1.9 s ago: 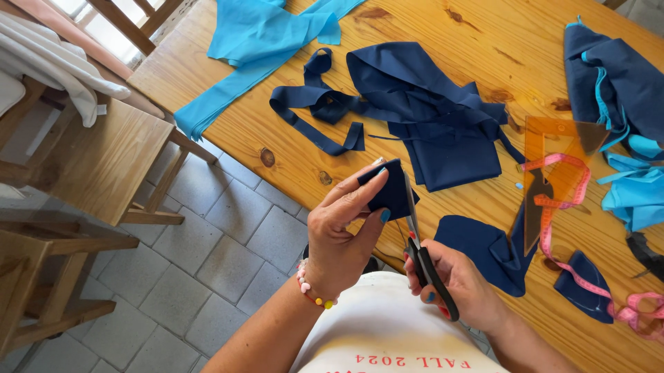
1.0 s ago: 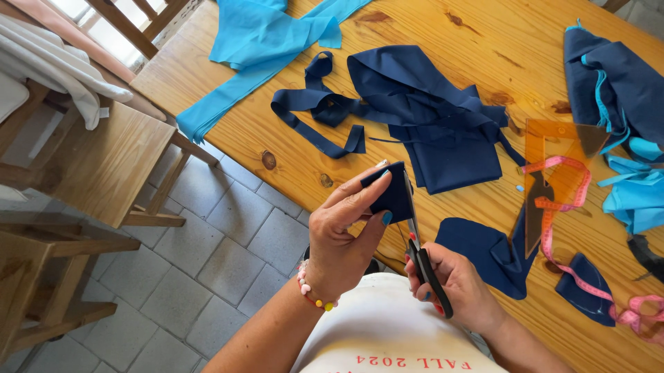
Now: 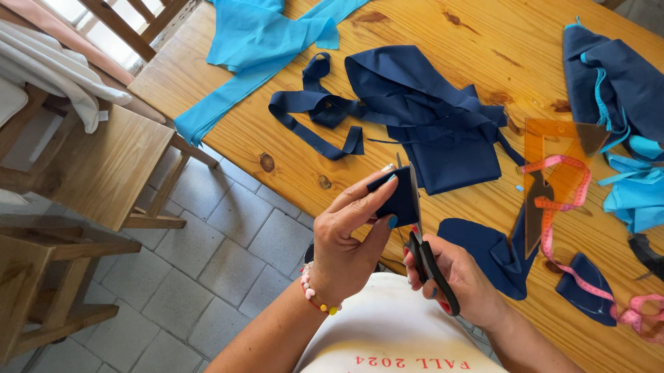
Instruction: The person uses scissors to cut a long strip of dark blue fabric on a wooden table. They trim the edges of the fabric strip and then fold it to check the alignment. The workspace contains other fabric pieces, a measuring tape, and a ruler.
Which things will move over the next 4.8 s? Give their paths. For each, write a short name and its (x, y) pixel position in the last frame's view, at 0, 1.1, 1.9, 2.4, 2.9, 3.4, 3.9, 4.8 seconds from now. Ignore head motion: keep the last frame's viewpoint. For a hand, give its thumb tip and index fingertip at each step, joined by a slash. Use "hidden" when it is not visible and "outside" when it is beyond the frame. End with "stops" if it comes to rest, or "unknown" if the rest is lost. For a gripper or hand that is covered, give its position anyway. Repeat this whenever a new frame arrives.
black and red handled scissors: (418, 236) (420, 231) (421, 232) (422, 232) (427, 229) (427, 228) (426, 228) (461, 224)
short dark blue fabric strip: (397, 197) (402, 202) (402, 203) (404, 203) (408, 209) (409, 209) (409, 209) (382, 204)
left hand: (385, 216)/(394, 185) (392, 220)/(401, 191) (390, 222)/(401, 191) (392, 222)/(403, 191) (395, 226)/(407, 196) (396, 226)/(409, 196) (395, 225)/(409, 197) (383, 221)/(370, 177)
right hand: (422, 291)/(411, 266) (421, 287)/(408, 258) (413, 274)/(413, 262) (413, 277)/(415, 265) (425, 269)/(411, 256) (422, 272)/(411, 257) (421, 271)/(412, 256) (471, 253)/(484, 236)

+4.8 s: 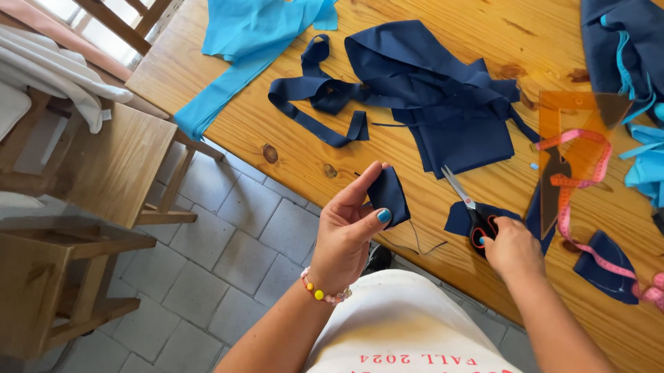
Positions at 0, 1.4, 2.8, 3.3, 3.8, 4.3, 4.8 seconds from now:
short dark blue fabric strip: (389, 196) (411, 211) (394, 194) (389, 192) (395, 201) (409, 204) (400, 211)
left hand: (391, 214)/(376, 168) (369, 198)/(375, 202) (381, 186)/(357, 158) (377, 180)/(346, 139) (365, 177)/(343, 147) (375, 205)/(396, 219) (370, 183)/(372, 189)
right hand: (485, 239)/(498, 221) (454, 220)/(456, 215) (416, 220)/(417, 221) (422, 222)/(424, 223) (419, 225)/(418, 225) (421, 222)/(425, 223) (422, 235)/(423, 237)

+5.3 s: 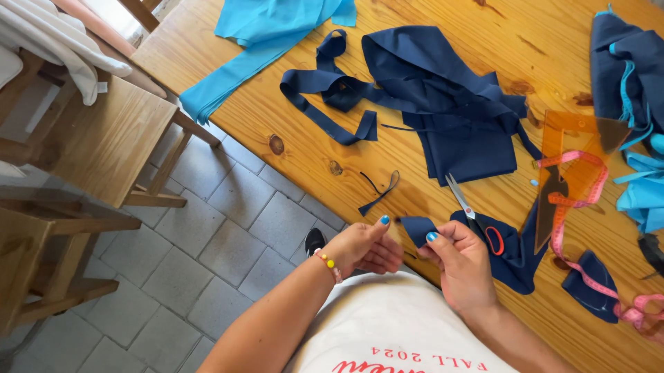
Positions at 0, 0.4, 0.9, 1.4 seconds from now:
short dark blue fabric strip: (418, 230) (409, 212) (402, 202) (400, 195)
left hand: (388, 217)/(401, 254) (392, 204)/(393, 201) (386, 182)/(386, 183) (384, 169)/(367, 168)
right hand: (430, 235)/(433, 239) (424, 237)/(423, 238) (424, 236)/(425, 237) (411, 233)/(405, 225)

